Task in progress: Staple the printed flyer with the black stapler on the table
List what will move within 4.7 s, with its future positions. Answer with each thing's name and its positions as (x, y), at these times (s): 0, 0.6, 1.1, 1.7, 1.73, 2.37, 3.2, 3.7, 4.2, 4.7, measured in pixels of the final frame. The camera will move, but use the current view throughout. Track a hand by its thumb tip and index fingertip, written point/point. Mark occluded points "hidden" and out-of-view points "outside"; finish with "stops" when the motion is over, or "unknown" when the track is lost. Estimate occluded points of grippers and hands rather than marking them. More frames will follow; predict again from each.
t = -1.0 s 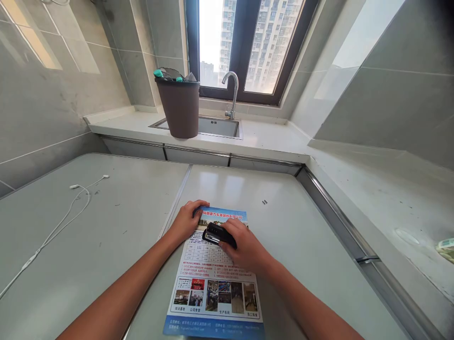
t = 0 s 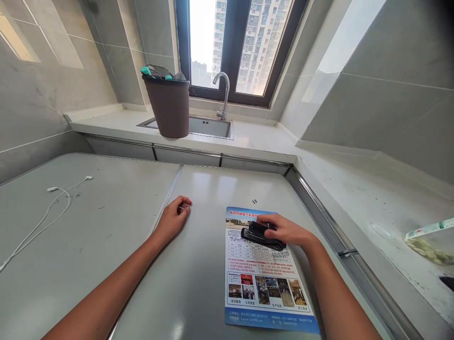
printed flyer: (262, 263) (261, 262) (221, 262) (185, 260) (185, 260) (185, 260) (208, 261) (223, 259) (227, 263) (227, 263)
black stapler: (263, 235) (264, 236) (224, 236) (190, 233) (190, 233) (190, 233) (214, 231) (226, 234) (226, 228) (228, 229)
left hand: (188, 207)/(190, 205) (175, 193)/(186, 209) (151, 189)/(161, 207) (141, 190)/(151, 204) (141, 190)/(152, 204) (146, 190)/(153, 204) (168, 194)/(172, 209) (209, 235)/(210, 228) (210, 235)/(212, 227) (209, 235)/(208, 229)
right hand: (260, 228)/(262, 231) (251, 213)/(247, 201) (219, 211)/(214, 199) (203, 203)/(196, 196) (206, 203)/(202, 200) (263, 204)/(262, 211) (212, 237)/(214, 236) (226, 242)/(223, 229) (227, 233)/(222, 219) (241, 227)/(233, 221)

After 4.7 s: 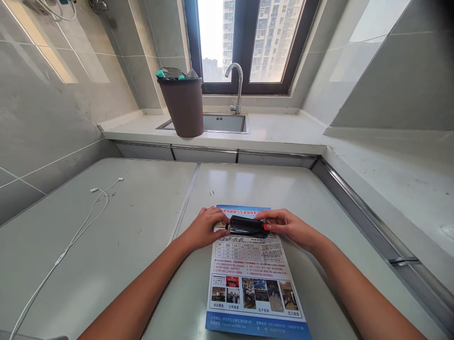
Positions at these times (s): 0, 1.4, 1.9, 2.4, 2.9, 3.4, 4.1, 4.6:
short strip of staples: hidden hidden hidden (220, 217) (257, 208) (286, 200) hidden hidden
left hand: (230, 233)/(228, 226) (223, 216)/(225, 211) (213, 203)/(214, 210) (223, 214)/(228, 212) (237, 235)/(240, 224) (212, 208)/(215, 206) (207, 201)/(218, 195) (208, 213)/(217, 211)
right hand: (264, 226)/(255, 219) (256, 225)/(240, 221) (245, 229)/(245, 220) (253, 227)/(249, 218) (244, 238)/(227, 236) (286, 197)/(283, 198) (280, 199)/(277, 198) (268, 212)/(262, 214)

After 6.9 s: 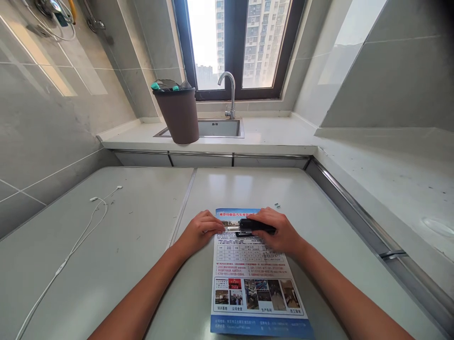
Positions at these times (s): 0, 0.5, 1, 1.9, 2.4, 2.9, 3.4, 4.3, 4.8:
printed flyer: (252, 265) (252, 265) (254, 266) (224, 244) (223, 244) (223, 244) (222, 245) (229, 255) (239, 258)
black stapler: (255, 228) (241, 238) (273, 203) (266, 221) (253, 235) (251, 236) (249, 238) (251, 214) (237, 232)
left hand: (222, 229)/(227, 231) (226, 233)/(225, 233) (221, 225)/(227, 221) (193, 206)/(202, 201) (193, 207)/(203, 203) (193, 207)/(203, 203) (193, 208)/(204, 204) (207, 216)/(215, 210) (204, 208)/(206, 204)
right hand: (253, 230)/(246, 218) (239, 241)/(232, 230) (273, 203)/(273, 195) (265, 222)/(257, 214) (252, 238)/(238, 232) (253, 239)/(237, 236) (255, 245)/(238, 237) (252, 218)/(249, 208) (242, 241)/(240, 235)

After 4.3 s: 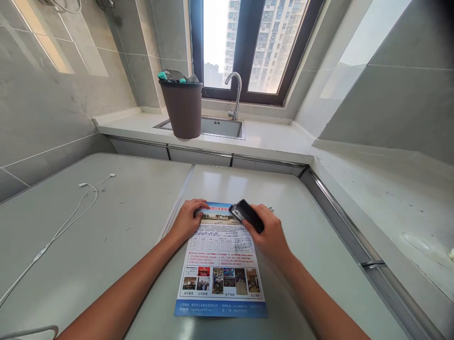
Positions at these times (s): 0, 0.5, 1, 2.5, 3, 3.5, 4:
printed flyer: (221, 254) (231, 257) (268, 270) (276, 270) (238, 264) (195, 254) (196, 253)
black stapler: (248, 215) (231, 232) (265, 244) (284, 253) (242, 246) (202, 233) (202, 233)
short strip of staples: (271, 209) (271, 209) (271, 209) hidden hidden (205, 195) (205, 196)
left hand: (202, 213)/(210, 209) (200, 205)/(202, 201) (199, 206)/(202, 207) (171, 202)/(167, 203) (172, 205)/(168, 206) (170, 203)/(166, 205) (169, 201)/(166, 202)
right hand: (247, 219)/(245, 209) (235, 242)/(234, 235) (277, 262)/(273, 253) (268, 221)/(264, 205) (229, 214)/(229, 199) (202, 201)/(204, 187) (282, 209)/(282, 218)

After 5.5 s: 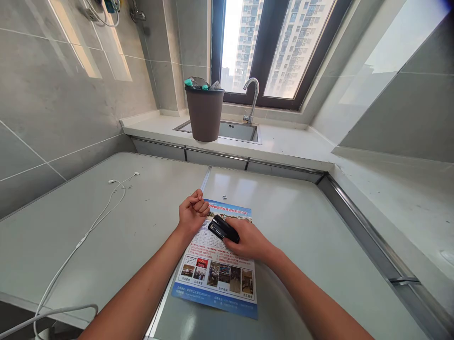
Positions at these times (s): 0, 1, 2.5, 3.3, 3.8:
black stapler: (225, 230) (266, 236) (263, 234) (262, 228) (263, 226)
left hand: (201, 200)/(198, 201) (242, 241)/(250, 227) (242, 239)/(246, 231) (239, 220)/(240, 217) (235, 214)/(238, 211)
right hand: (228, 240)/(229, 234) (269, 243)/(267, 236) (277, 234)/(267, 228) (274, 234)/(263, 225) (268, 230)/(259, 225)

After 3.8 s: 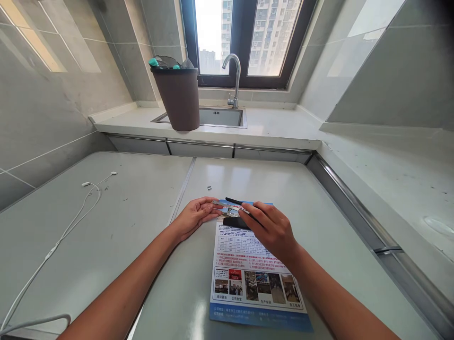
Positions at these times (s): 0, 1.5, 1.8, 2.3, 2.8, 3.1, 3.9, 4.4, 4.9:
black stapler: (243, 214) (251, 218) stops
short strip of staples: hidden hidden (223, 229) (256, 212) (279, 200) (289, 194) stops
left hand: (215, 205)/(219, 202) (217, 213)/(219, 210) (224, 236)/(225, 227) (225, 251)/(227, 240) (217, 213)/(220, 216) (218, 213)/(220, 217) (202, 203)/(207, 194) (208, 195)/(211, 196) (221, 202)/(226, 205)
right hand: (249, 218)/(238, 214) (251, 223)/(251, 214) (236, 235)/(230, 232) (230, 242)/(225, 245) (292, 189)/(291, 185) (288, 196)/(287, 192) (274, 199)/(289, 207) (273, 198)/(289, 207) (254, 216)/(251, 209)

